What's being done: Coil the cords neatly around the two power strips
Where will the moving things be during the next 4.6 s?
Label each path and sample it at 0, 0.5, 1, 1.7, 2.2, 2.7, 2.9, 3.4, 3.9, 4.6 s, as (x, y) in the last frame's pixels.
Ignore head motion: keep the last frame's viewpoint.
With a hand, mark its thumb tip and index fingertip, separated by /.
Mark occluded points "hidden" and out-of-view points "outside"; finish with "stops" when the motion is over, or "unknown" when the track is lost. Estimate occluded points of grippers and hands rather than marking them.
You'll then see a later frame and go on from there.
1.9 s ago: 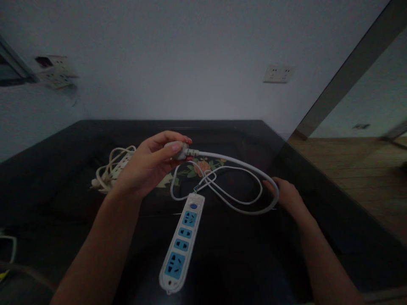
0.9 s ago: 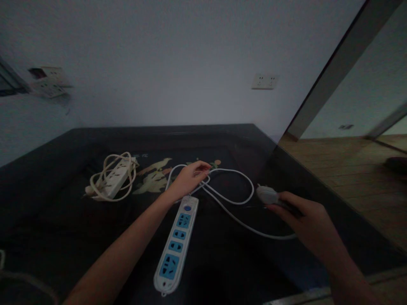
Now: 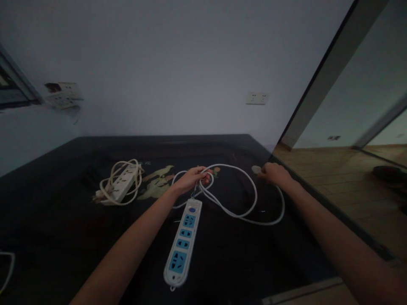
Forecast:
left hand: (208, 174)/(212, 175) (221, 184)/(221, 182) (185, 196)/(187, 190) (159, 179)/(159, 175) (180, 179)/(183, 175) (188, 209)/(181, 212) (196, 199)/(191, 203) (207, 178)/(211, 175) (191, 177)/(189, 184) (202, 128)/(206, 130)
right hand: (258, 175)/(262, 178) (237, 75)/(236, 71) (247, 22)/(254, 13) (202, 81)/(202, 82) (215, 152)/(216, 149) unknown

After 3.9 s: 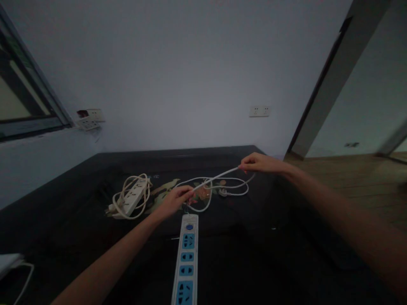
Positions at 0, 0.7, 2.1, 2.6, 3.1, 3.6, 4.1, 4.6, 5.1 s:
white power strip with blue sockets and cord: (187, 263) (186, 264) (187, 235) (187, 233) (184, 234) (184, 234) (183, 227) (187, 238) (187, 264)
left hand: (195, 192)/(193, 199) (203, 147)/(208, 148) (221, 127)/(218, 133) (208, 135)/(206, 143) (179, 75)/(183, 86) (156, 83)/(161, 90) (165, 91)/(174, 98) (191, 42)/(190, 58) (175, 58)/(182, 75)
right hand: (238, 168)/(247, 174) (211, 139)/(209, 142) (219, 129)/(217, 132) (240, 114)/(236, 116) (209, 138)/(202, 146) (241, 96)/(241, 101) (225, 58)/(229, 72) (229, 102)/(227, 106) (245, 192)/(242, 188)

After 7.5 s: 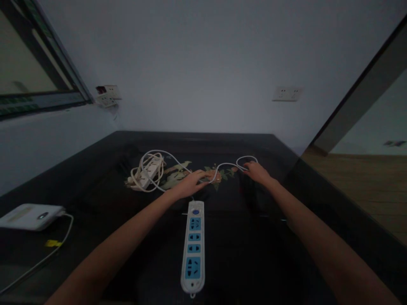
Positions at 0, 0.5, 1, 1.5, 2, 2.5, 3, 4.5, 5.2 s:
white power strip with blue sockets and cord: (194, 243) (195, 244) (187, 232) (179, 264) (152, 232) (183, 161) (185, 149) (184, 151) (207, 171)
left hand: (208, 183)/(212, 177) (190, 209)/(191, 211) (191, 209)/(191, 191) (179, 254)/(214, 235) (156, 206)/(160, 189) (180, 144)/(174, 134) (176, 128)/(175, 124) (197, 147)/(187, 138) (202, 163)/(203, 151)
right hand: (241, 170)/(241, 165) (197, 208)/(200, 209) (210, 185)/(204, 181) (155, 198)/(153, 193) (209, 121)/(224, 130) (194, 162)/(190, 156) (202, 169)/(200, 179) (197, 166)/(197, 164) (219, 177)/(221, 171)

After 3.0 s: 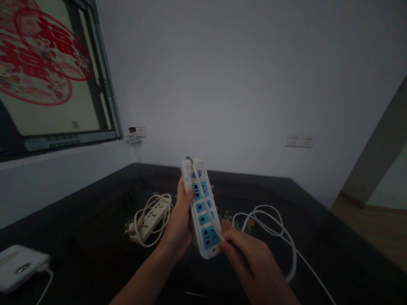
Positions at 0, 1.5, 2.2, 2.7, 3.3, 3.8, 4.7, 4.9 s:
white power strip with blue sockets and cord: (201, 209) (199, 211) (222, 237) (227, 254) (229, 243) (222, 227) (244, 244) (249, 246)
left hand: (194, 185)/(192, 176) (215, 211)/(204, 195) (217, 226)/(219, 207) (230, 266)/(227, 252) (232, 249)/(232, 240) (223, 230)/(222, 226) (237, 262)/(240, 234) (239, 264)/(241, 236)
right hand: (220, 242)/(216, 256) (212, 232)/(212, 227) (238, 248)/(239, 236) (245, 261)/(244, 246) (246, 236)/(242, 222) (257, 217)/(255, 210) (268, 212)/(270, 219) (268, 210)/(269, 218)

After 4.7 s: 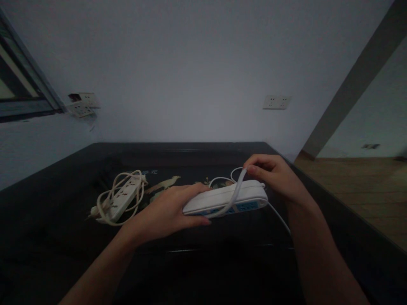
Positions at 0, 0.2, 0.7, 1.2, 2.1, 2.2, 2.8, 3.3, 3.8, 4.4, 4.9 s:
white power strip with blue sockets and cord: (216, 203) (220, 204) (211, 196) (212, 198) (212, 179) (208, 175) (165, 154) (202, 191) (211, 214) (209, 203) (223, 213)
left hand: (209, 222)/(213, 195) (211, 223)/(214, 197) (208, 210)/(208, 200) (211, 212)/(206, 203) (210, 202)/(202, 188) (206, 198)/(199, 184) (168, 163)/(166, 162) (203, 202)/(195, 195) (204, 225)/(208, 207) (206, 216)/(205, 202) (215, 223)/(212, 209)
right hand: (241, 169)/(243, 175) (240, 166)/(242, 174) (251, 160)/(254, 160) (253, 165)/(255, 165) unknown

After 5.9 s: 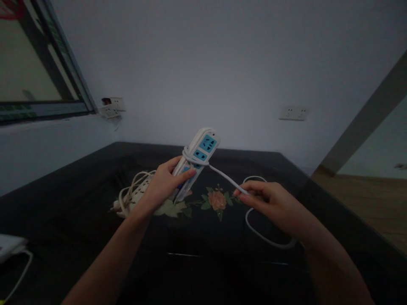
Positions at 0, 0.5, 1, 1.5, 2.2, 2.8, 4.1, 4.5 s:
white power strip with blue sockets and cord: (195, 163) (186, 162) (202, 172) (228, 227) (232, 221) (244, 212) (215, 189) (219, 207)
left hand: (195, 170)/(192, 159) (188, 168)/(183, 166) (203, 181)/(196, 178) (221, 240)/(220, 222) (218, 232)/(220, 216) (231, 219)/(234, 191) unknown
right hand: (238, 198)/(232, 201) (254, 197)/(255, 207) (223, 221)/(229, 235) (241, 194)/(242, 203) (257, 178)/(257, 182) (239, 189)/(245, 200) (223, 207)/(223, 211) (225, 202)/(224, 208)

